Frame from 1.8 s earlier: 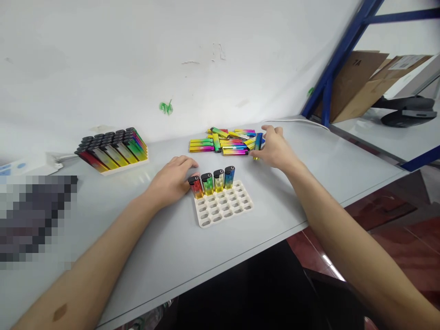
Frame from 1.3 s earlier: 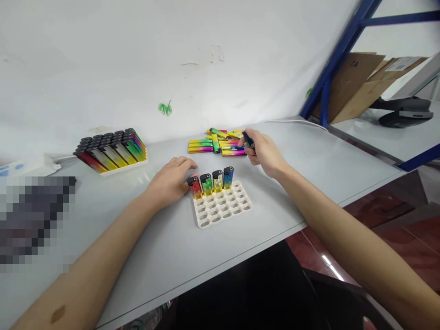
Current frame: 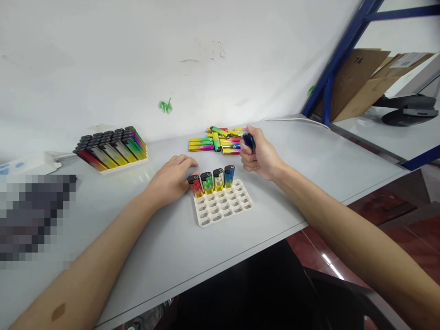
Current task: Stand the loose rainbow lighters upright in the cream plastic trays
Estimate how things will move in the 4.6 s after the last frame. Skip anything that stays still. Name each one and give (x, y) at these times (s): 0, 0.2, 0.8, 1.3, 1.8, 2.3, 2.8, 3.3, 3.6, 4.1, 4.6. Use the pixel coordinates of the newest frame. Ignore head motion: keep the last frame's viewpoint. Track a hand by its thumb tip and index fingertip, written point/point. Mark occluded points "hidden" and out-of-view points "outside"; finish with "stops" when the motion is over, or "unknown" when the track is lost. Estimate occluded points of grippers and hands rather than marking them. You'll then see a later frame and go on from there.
blue and gold lighter: (249, 142) (248, 143) (240, 162) (235, 171) (238, 174) stops
blue and gold lighter: (255, 140) (255, 140) (255, 140) (255, 140) (255, 140) (258, 141) (264, 128) (261, 132) (257, 143) (251, 141) (249, 144)
right hand: (245, 124)/(253, 148) (244, 129)/(251, 150) (233, 148)/(237, 156) (228, 154)/(230, 163) (230, 157)/(232, 167) (254, 141)/(265, 140) (258, 132)/(265, 123) (255, 124)/(258, 132) (251, 120)/(253, 136) (251, 123)/(255, 146) (246, 127)/(252, 149)

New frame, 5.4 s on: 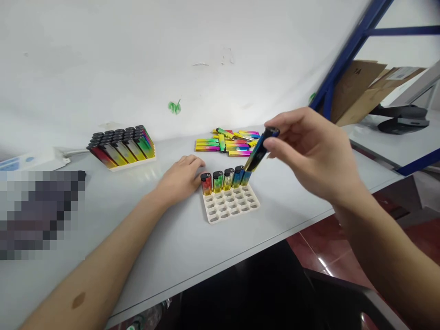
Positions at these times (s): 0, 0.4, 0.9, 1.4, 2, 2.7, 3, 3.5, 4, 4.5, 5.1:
blue and gold lighter: (261, 150) (214, 188) (206, 189) stops
magenta and gold lighter: (239, 154) (239, 154) (239, 154) (240, 155) (259, 138) (261, 143) (259, 144) (256, 145) (238, 178) (218, 185) (217, 187)
right hand: (263, 147)/(262, 134) (215, 195)/(210, 187) (214, 174)/(212, 169) (245, 160)/(247, 158) (253, 132)/(259, 139) (259, 130)/(263, 147) (256, 133)/(262, 148) (254, 131)/(252, 143) (243, 181)/(244, 165) (219, 191)/(217, 182) (245, 156)/(246, 151)

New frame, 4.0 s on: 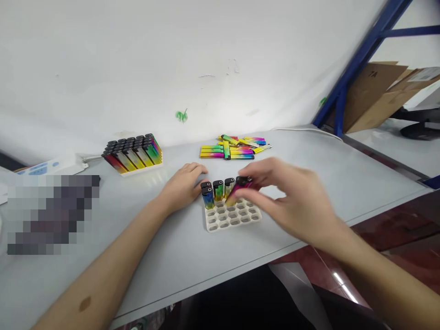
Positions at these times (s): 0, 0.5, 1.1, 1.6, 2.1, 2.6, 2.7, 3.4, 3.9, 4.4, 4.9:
magenta and gold lighter: (238, 188) (219, 193) stops
blue and gold lighter: (243, 156) (243, 156) (243, 159) (247, 155) (253, 153) (253, 153) (252, 153) (248, 160) (237, 179) (229, 191) (230, 193)
right hand: (242, 193)/(242, 177) (220, 201)/(218, 191) (249, 163)/(251, 158) (249, 153)/(254, 150) (252, 139)/(253, 155) (251, 142)/(249, 155) (251, 143)/(249, 155) (242, 147)/(246, 152) (240, 167)/(244, 161) (227, 192)/(230, 182) (260, 147)/(270, 144)

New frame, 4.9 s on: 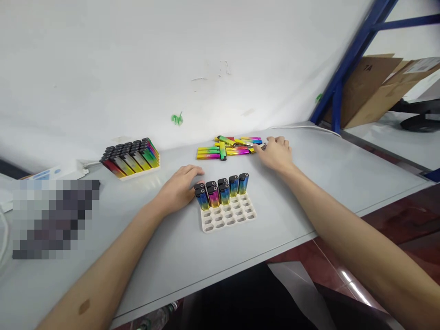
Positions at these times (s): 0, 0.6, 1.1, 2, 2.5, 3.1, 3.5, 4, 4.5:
silver and gold lighter: (261, 146) (263, 139) (261, 150) (253, 152) (253, 150) (251, 150) (252, 149) (246, 149) (245, 169)
right hand: (255, 146)/(266, 143) (260, 136)/(263, 132) (258, 138)/(253, 137) (245, 136)/(244, 148) (250, 137)/(254, 153) (249, 139)/(246, 153) (250, 138)/(244, 151) (246, 140)/(253, 149) (245, 151)/(246, 156)

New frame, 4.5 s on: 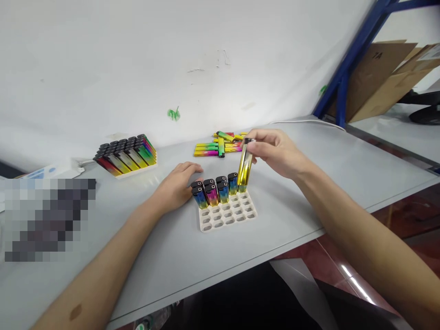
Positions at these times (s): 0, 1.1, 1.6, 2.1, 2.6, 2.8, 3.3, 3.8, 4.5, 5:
silver and gold lighter: (245, 166) (234, 187) stops
green and gold lighter: (221, 148) (221, 148) (221, 148) (221, 148) (221, 148) (221, 150) (231, 159) (242, 144) (247, 151) (248, 151)
right hand: (244, 147)/(246, 152) (233, 190)/(236, 178) (230, 189)/(230, 179) (232, 190)/(232, 180) (231, 160)/(225, 151) (226, 163)/(224, 155) (236, 166)/(245, 164) (234, 142)/(239, 151) (240, 133)/(244, 157) (242, 137)/(250, 156)

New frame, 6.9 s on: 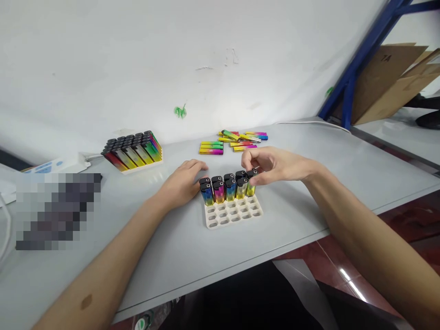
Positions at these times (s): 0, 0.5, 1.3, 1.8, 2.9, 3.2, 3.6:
magenta and gold lighter: (244, 148) (244, 148) (250, 156) (252, 150) (256, 149) (257, 147) (258, 146)
right hand: (249, 187)/(251, 173) (244, 154)/(250, 159) (239, 159)/(257, 153) (244, 151)/(240, 147) (252, 135)/(258, 153) stops

